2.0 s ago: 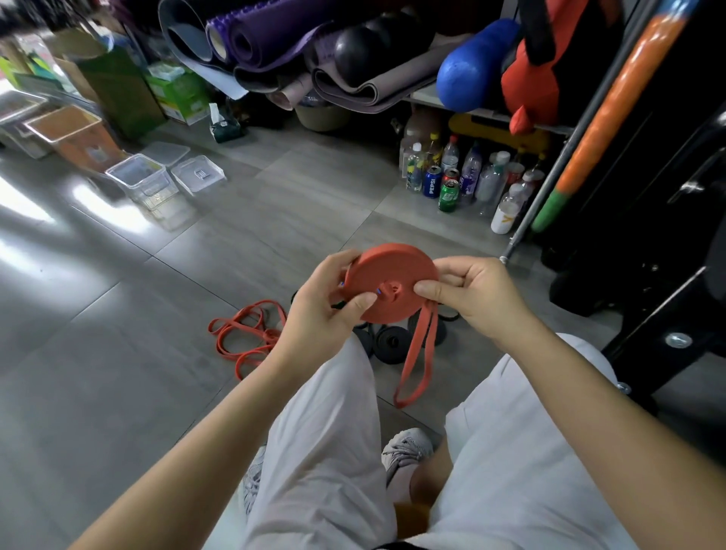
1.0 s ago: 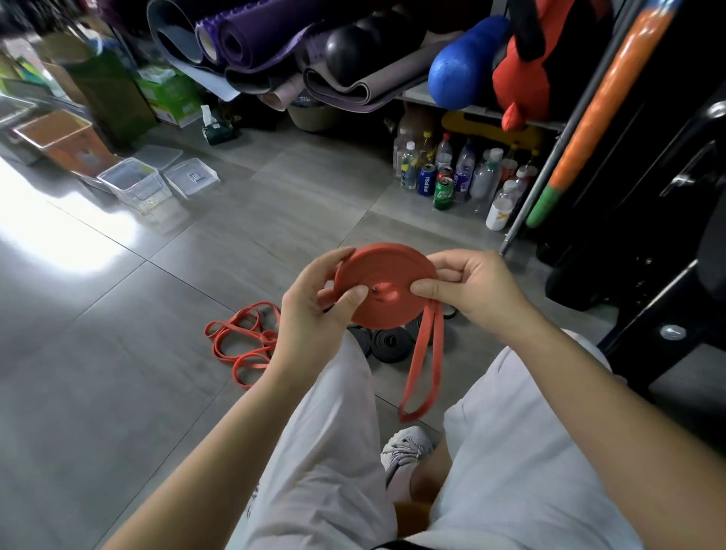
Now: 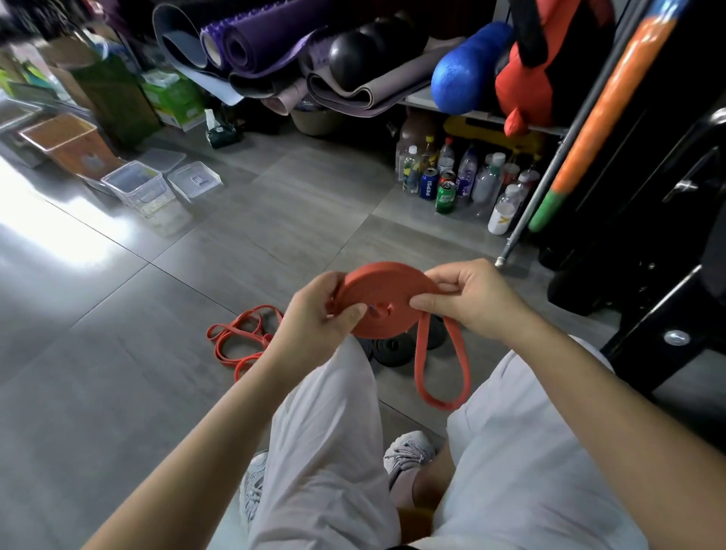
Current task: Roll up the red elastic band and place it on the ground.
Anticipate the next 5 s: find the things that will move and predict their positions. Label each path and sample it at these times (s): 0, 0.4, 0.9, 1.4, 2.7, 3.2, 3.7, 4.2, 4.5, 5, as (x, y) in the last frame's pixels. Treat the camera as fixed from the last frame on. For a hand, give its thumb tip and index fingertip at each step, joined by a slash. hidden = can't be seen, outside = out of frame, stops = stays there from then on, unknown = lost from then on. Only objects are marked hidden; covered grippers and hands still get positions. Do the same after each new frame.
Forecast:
red elastic band: (385, 301) (386, 316) (320, 281) (317, 289) (372, 307) (377, 307) (361, 272) (380, 222) (373, 201) (390, 274)
left hand: (364, 306)/(364, 287) (375, 306)/(376, 288) (302, 268)/(301, 252) (300, 276)/(301, 261) (359, 272)/(366, 274) (364, 294)/(367, 270) (343, 262)/(338, 248) (363, 213)/(355, 202) (358, 192)/(353, 186) (382, 272)/(379, 268)
right hand: (409, 305)/(405, 285) (397, 315)/(392, 301) (432, 329)/(434, 326) (454, 304)/(445, 309) (397, 314)/(395, 292) (393, 308)/(391, 282) (397, 283)/(398, 261) (428, 223)/(432, 214) (404, 203)/(408, 196) (394, 275)/(408, 271)

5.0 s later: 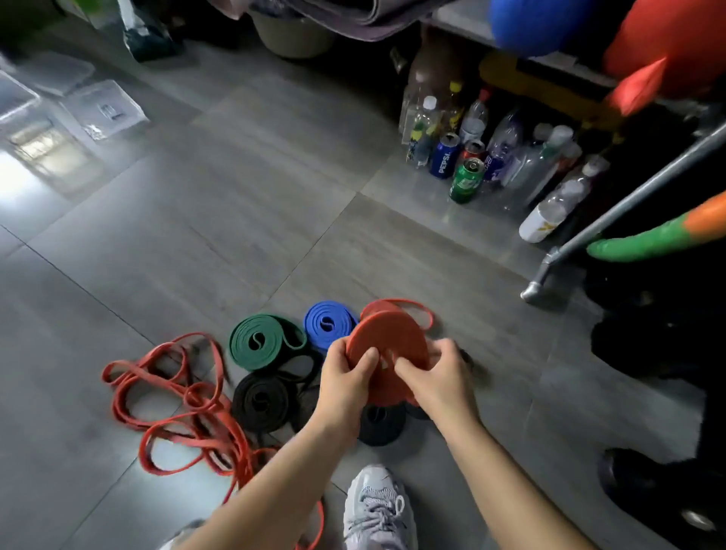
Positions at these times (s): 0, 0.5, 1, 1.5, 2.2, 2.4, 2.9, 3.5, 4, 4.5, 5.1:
red elastic band: (388, 352) (425, 339) (450, 311) (436, 320) (429, 319) stops
red elastic band: (221, 442) (221, 442) (221, 442) (221, 442) (221, 442) (221, 442) (281, 476) (272, 491) (278, 428) (281, 390) (290, 415)
left hand: (374, 351)/(371, 344) (408, 335)/(397, 326) (421, 347)/(429, 324) (417, 345)/(418, 334) (303, 401)/(306, 393) (275, 453)/(278, 438) outside (263, 540)/(260, 532) (248, 447)/(245, 449) (253, 408)/(257, 401) (252, 440)/(251, 414)
right hand: (395, 355)/(419, 348) (428, 337)/(446, 343) (448, 305)/(472, 304) (437, 316)/(463, 309) (372, 372)/(373, 356) (310, 475)/(309, 470) (306, 514)/(303, 513) (305, 490)/(305, 475) (292, 418)/(295, 416) (282, 414)/(275, 387) (290, 352)/(297, 372)

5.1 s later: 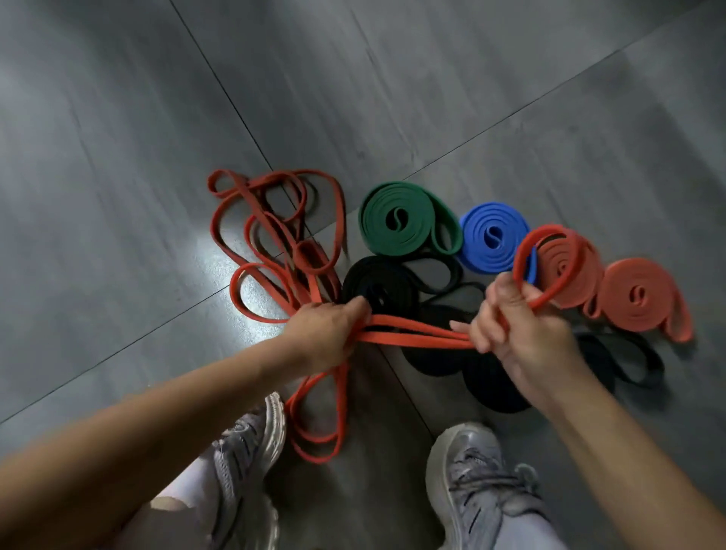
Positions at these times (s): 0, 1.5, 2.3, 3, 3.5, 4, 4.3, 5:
red elastic band: (414, 333) (437, 287) (428, 294) (432, 287) (427, 284) (434, 242) (426, 286) (427, 261)
left hand: (360, 338)/(366, 308) (400, 305)/(401, 297) (355, 288)/(371, 274) (365, 296)/(361, 295) (400, 286)/(411, 269) (425, 230)/(445, 218) (410, 288)/(412, 250) (419, 255)/(432, 245)
right hand: (498, 275)/(489, 307) (442, 329)/(467, 264) (467, 301)/(469, 316) (455, 306)/(477, 283) (428, 304)/(447, 250) (442, 270)/(441, 247) (434, 293)/(428, 283) (433, 279)/(428, 255)

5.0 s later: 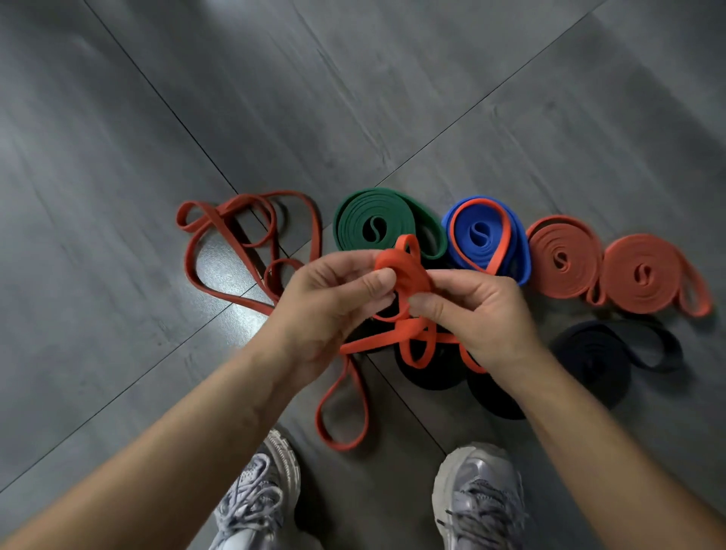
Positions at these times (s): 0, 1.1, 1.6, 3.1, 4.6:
red elastic band: (404, 281) (410, 304) (403, 304) (410, 285) (398, 301)
left hand: (390, 280)/(405, 264) (418, 325)/(410, 288) (398, 309)/(400, 299) (403, 298)/(408, 280) (388, 304)/(391, 285)
right hand: (410, 303)/(401, 276) (403, 312)/(401, 303) (413, 325)/(411, 311) (417, 304)/(418, 284) (402, 317)/(401, 288)

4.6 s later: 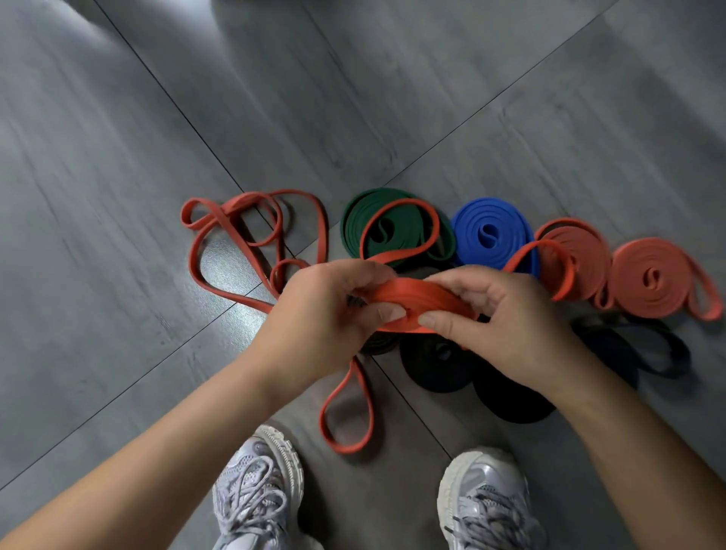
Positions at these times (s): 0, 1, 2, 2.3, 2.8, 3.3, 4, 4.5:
red elastic band: (411, 303) (411, 329) (387, 286) (390, 266) (378, 274) (380, 295) (410, 297) (396, 302)
left hand: (400, 306)/(403, 286) (399, 320)/(407, 307) (372, 295)/(369, 268) (362, 283)/(370, 247) (359, 286)/(361, 247) (367, 301)/(378, 239) (397, 306)/(400, 268) (385, 303)/(389, 279)
right hand: (414, 319)/(414, 290) (404, 347)/(408, 337) (417, 317)/(424, 305) (432, 309)/(432, 286) (435, 290)/(430, 256) (420, 301)/(409, 275) (418, 301)/(414, 279) (415, 328)/(412, 306)

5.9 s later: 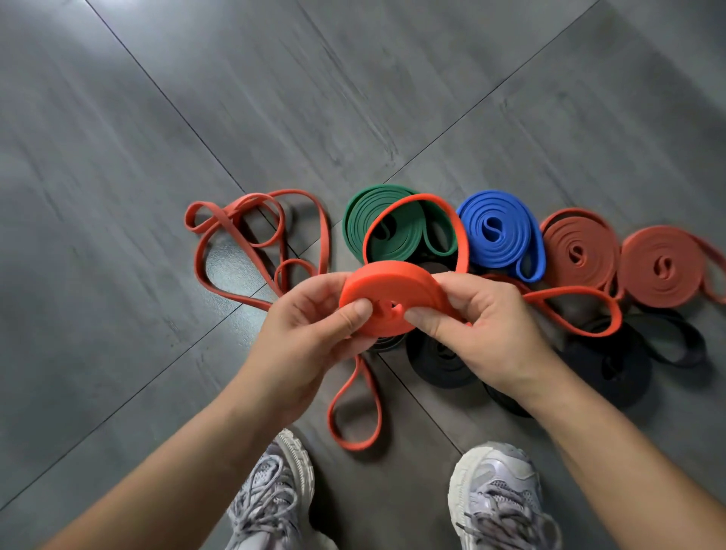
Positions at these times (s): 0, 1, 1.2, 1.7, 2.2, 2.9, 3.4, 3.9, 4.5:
red elastic band: (392, 299) (387, 313) (391, 313) (398, 335) (398, 327) (390, 312) (374, 299) (389, 307) (397, 310)
left hand: (371, 310)/(380, 288) (368, 321)/(372, 290) (368, 319)/(375, 290) (379, 333)/(404, 311) (386, 345)/(387, 314) (372, 322)/(377, 301) (370, 301)/(375, 261) (390, 307)/(392, 287) (398, 312)/(400, 291)
right hand: (401, 316)/(396, 291) (418, 327)/(421, 309) (414, 333)/(407, 305) (412, 344)/(405, 328) (421, 328)/(414, 309) (429, 316)/(424, 294) (411, 321)/(421, 301) (410, 316)/(404, 278) (425, 319)/(423, 301)

